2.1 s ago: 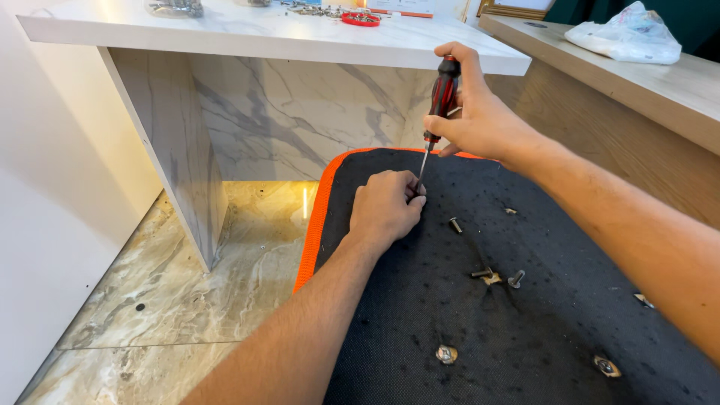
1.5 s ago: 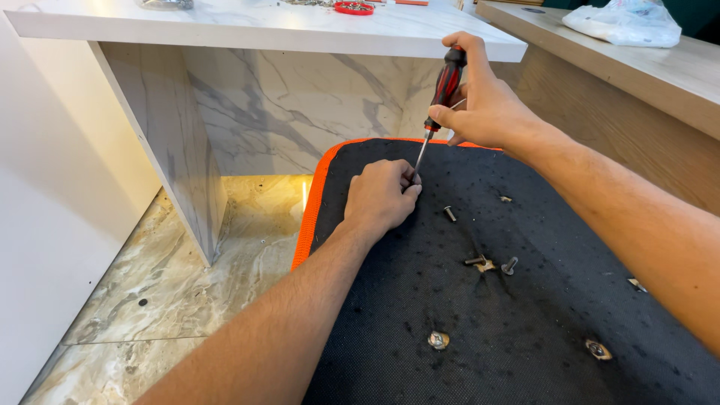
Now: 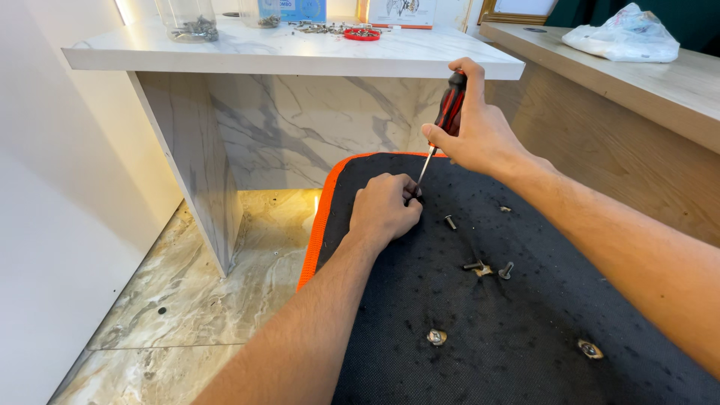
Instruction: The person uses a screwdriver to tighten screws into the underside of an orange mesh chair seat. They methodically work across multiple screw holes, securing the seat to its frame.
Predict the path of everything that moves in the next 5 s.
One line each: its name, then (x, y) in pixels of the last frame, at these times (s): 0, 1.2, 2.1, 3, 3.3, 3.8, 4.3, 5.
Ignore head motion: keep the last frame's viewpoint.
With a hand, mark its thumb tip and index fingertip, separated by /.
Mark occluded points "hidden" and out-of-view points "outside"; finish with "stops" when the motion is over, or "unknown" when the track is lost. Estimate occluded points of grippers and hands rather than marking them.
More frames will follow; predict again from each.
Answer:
red and black screwdriver: (444, 119) (475, 106) (578, 237) (622, 266) (622, 252) (488, 182) (478, 123) (462, 108)
orange mesh chair seat with black underside: (489, 295) (489, 295) (502, 314) (518, 352) (536, 366) stops
small dark screw: (415, 192) hidden (402, 216) (402, 216) (402, 216) hidden hidden hidden
left hand: (413, 205)/(415, 196) (414, 204)/(403, 197) (388, 207)/(336, 188) (338, 223)/(293, 237) (396, 239)/(380, 208) (407, 224)/(407, 210) (406, 215)/(398, 201) (414, 209)/(406, 191)
right hand: (429, 131)/(453, 63) (465, 96)/(507, 48) (544, 217)/(570, 225) (588, 245)/(592, 261) (586, 212)/(582, 207) (518, 148)/(505, 148) (484, 101)/(501, 77) (458, 90)/(476, 56)

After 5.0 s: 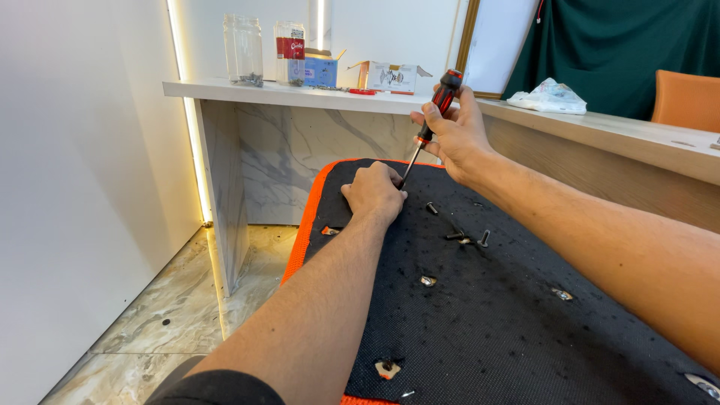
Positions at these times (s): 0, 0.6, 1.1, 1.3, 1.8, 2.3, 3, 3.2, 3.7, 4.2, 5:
red and black screwdriver: (432, 120) (440, 118) (435, 119) (421, 120) (417, 128) (423, 138) stops
left hand: (404, 196)/(398, 184) (403, 195)/(400, 183) (400, 196)/(400, 183) (397, 197)/(399, 185) (405, 203)/(390, 200) (425, 214)/(400, 210) (432, 220)/(403, 203) (430, 221)/(402, 203) (430, 221)/(402, 205) (428, 220)/(394, 209) (426, 218)/(392, 214)
right hand: (428, 107)/(439, 90) (433, 114)/(463, 67) (425, 115)/(448, 67) (421, 119)/(429, 65) (408, 130)/(422, 81) (415, 135)/(431, 84) (415, 138)/(430, 81) (419, 144)/(438, 90) (416, 141)/(434, 88) (415, 139)/(430, 85) (422, 136)/(438, 85)

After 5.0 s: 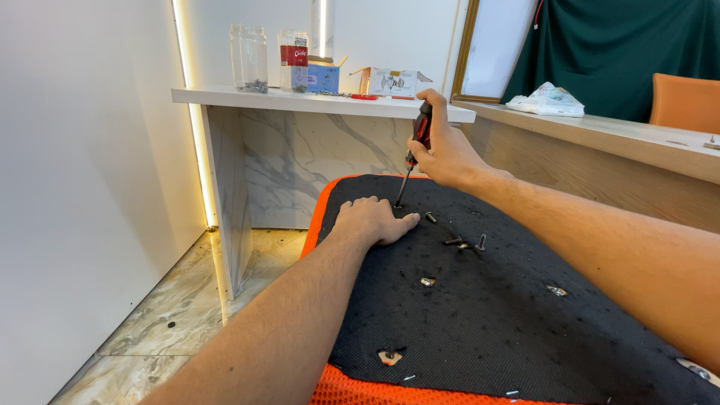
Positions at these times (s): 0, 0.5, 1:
right hand: (412, 143)/(425, 96) (409, 144)/(422, 98) (400, 146)/(411, 101)

